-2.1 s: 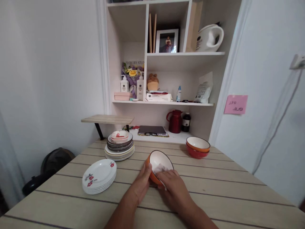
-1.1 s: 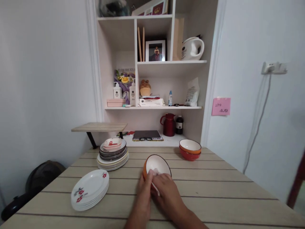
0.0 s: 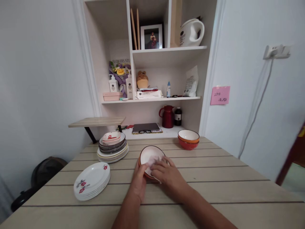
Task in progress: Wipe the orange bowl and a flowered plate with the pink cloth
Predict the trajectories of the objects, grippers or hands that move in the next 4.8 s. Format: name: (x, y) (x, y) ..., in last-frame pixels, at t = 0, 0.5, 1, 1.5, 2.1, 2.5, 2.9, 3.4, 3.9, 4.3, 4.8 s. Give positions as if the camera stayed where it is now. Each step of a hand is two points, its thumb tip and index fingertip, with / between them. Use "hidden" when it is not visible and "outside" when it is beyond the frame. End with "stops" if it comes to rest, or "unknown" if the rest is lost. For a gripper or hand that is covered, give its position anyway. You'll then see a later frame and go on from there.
orange bowl with white interior: (152, 163) (155, 165) (156, 164) (157, 165) (157, 163) (159, 163) (157, 165) (157, 165) (158, 166) (157, 167) (160, 163)
pale pink cloth: (151, 167) (156, 167) (159, 166) (157, 168) (158, 167) (160, 169) (157, 168) (158, 170) (159, 171) (158, 170) (161, 169)
left hand: (150, 163)/(148, 154) (148, 160)/(150, 154) (155, 164)/(148, 152) (152, 162)/(149, 153) (146, 159)/(153, 154) (156, 164)/(153, 153) (152, 163)/(152, 155) (150, 161)/(148, 152) (154, 165)/(152, 155) (149, 161)/(154, 156) (157, 165)/(153, 153)
right hand: (158, 175)/(151, 178) (159, 178)/(156, 181) (164, 182)/(155, 179) (160, 183)/(154, 182) (159, 178)/(155, 178) (159, 180)/(156, 180) (166, 178)/(157, 179) (163, 183)/(156, 180) (161, 184)/(157, 184) (167, 182)/(159, 182) (161, 179)/(157, 177)

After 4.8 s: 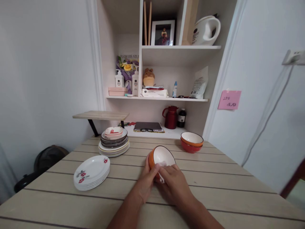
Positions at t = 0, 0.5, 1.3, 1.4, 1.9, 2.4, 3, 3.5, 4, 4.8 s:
left hand: (158, 163)/(154, 151) (150, 161)/(151, 151) (158, 164)/(151, 151) (156, 162)/(151, 151) (151, 160)/(153, 152) (151, 160)/(146, 148) (155, 163)/(149, 150) (151, 158)/(152, 152) unknown
right hand: (161, 178)/(156, 176) (166, 177)/(155, 178) (161, 180)/(155, 177) (159, 180)/(154, 178) (164, 176)/(156, 176) (164, 179)/(155, 174) (164, 176)/(154, 173) (162, 181)/(156, 177) (155, 182)/(154, 179) (160, 177)/(155, 176)

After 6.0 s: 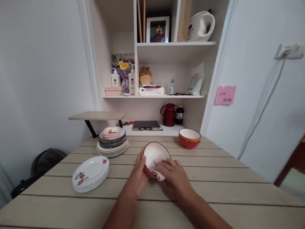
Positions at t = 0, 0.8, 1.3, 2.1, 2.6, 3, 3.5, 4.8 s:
left hand: (145, 154)/(148, 146) (151, 159)/(150, 151) (155, 159)/(153, 149) (150, 160)/(154, 154) (152, 158)/(147, 147) (155, 161)/(150, 148) (148, 156)/(154, 153) (146, 156)/(154, 155)
right hand: (161, 175)/(153, 172) (163, 169)/(158, 171) (157, 175)/(155, 171) (165, 173)/(157, 176) (159, 175)/(153, 171) (157, 174)/(153, 174) (162, 169)/(157, 173) (161, 173)/(156, 176)

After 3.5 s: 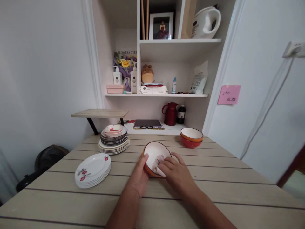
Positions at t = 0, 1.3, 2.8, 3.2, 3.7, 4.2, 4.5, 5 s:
pale pink cloth: (158, 165) (157, 169) (156, 167) (155, 168) (152, 169) (153, 169) (157, 167) (152, 166)
left hand: (149, 154)/(155, 151) (147, 154)/(155, 154) (145, 152)/(156, 154) (144, 153)/(147, 147) (153, 160)/(151, 151) (147, 157)/(152, 156) (149, 156)/(150, 151) (148, 158)/(150, 154)
right hand: (163, 168)/(158, 171) (162, 172)/(157, 175) (158, 173)/(154, 173) (156, 176)/(152, 171) (153, 174)/(151, 171) (159, 172)/(155, 175) (157, 177)/(154, 172) (156, 178)/(152, 177)

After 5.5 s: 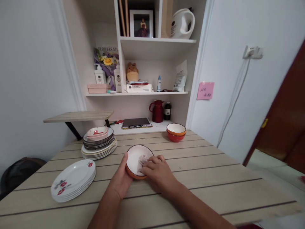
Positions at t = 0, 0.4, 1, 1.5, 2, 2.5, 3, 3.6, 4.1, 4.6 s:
orange bowl with white interior: (140, 162) (140, 157) (137, 157) (140, 161) (144, 157) (141, 159) (144, 158) (142, 160) (142, 164) (145, 157)
pale pink cloth: (142, 163) (142, 160) (140, 159) (143, 162) (147, 161) (143, 161) (148, 160) (145, 162) (146, 170) (146, 165)
left hand: (129, 152)/(139, 150) (128, 151)/(137, 147) (132, 155)/(137, 150) (132, 154)/(138, 151) (141, 159)/(138, 148) (134, 156)/(138, 149) (133, 156)/(138, 147) (140, 164)/(137, 147) (135, 162)/(139, 152) (139, 158)/(137, 147)
right hand: (144, 174)/(142, 174) (143, 172)/(141, 170) (138, 170)/(137, 169) (146, 169)/(144, 172) (144, 171)/(141, 168) (146, 168)/(142, 170) (145, 172)/(140, 167) (151, 165)/(147, 169) (150, 178)/(145, 173) (146, 171)/(141, 168)

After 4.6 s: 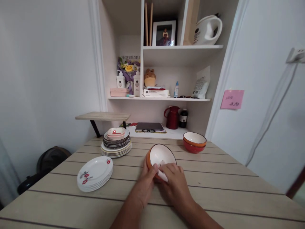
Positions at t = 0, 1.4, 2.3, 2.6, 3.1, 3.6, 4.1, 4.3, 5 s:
pale pink cloth: (162, 171) (160, 169) (159, 170) (159, 172) (163, 171) (158, 174) (155, 174) (153, 171) (159, 176)
left hand: (156, 163)/(153, 150) (157, 164)/(154, 153) (154, 162)/(153, 152) (153, 163)/(152, 153) (152, 161)/(155, 153) (158, 167)/(153, 153) (150, 161)/(154, 155) (149, 159)/(153, 153) (156, 165)/(154, 153)
right hand: (161, 177)/(156, 173) (163, 180)/(156, 174) (160, 182)/(157, 177) (161, 175)/(158, 177) (158, 181)/(158, 177) (156, 187)/(157, 181) (168, 178)/(161, 178) (168, 184)/(159, 179) (162, 172)/(164, 181)

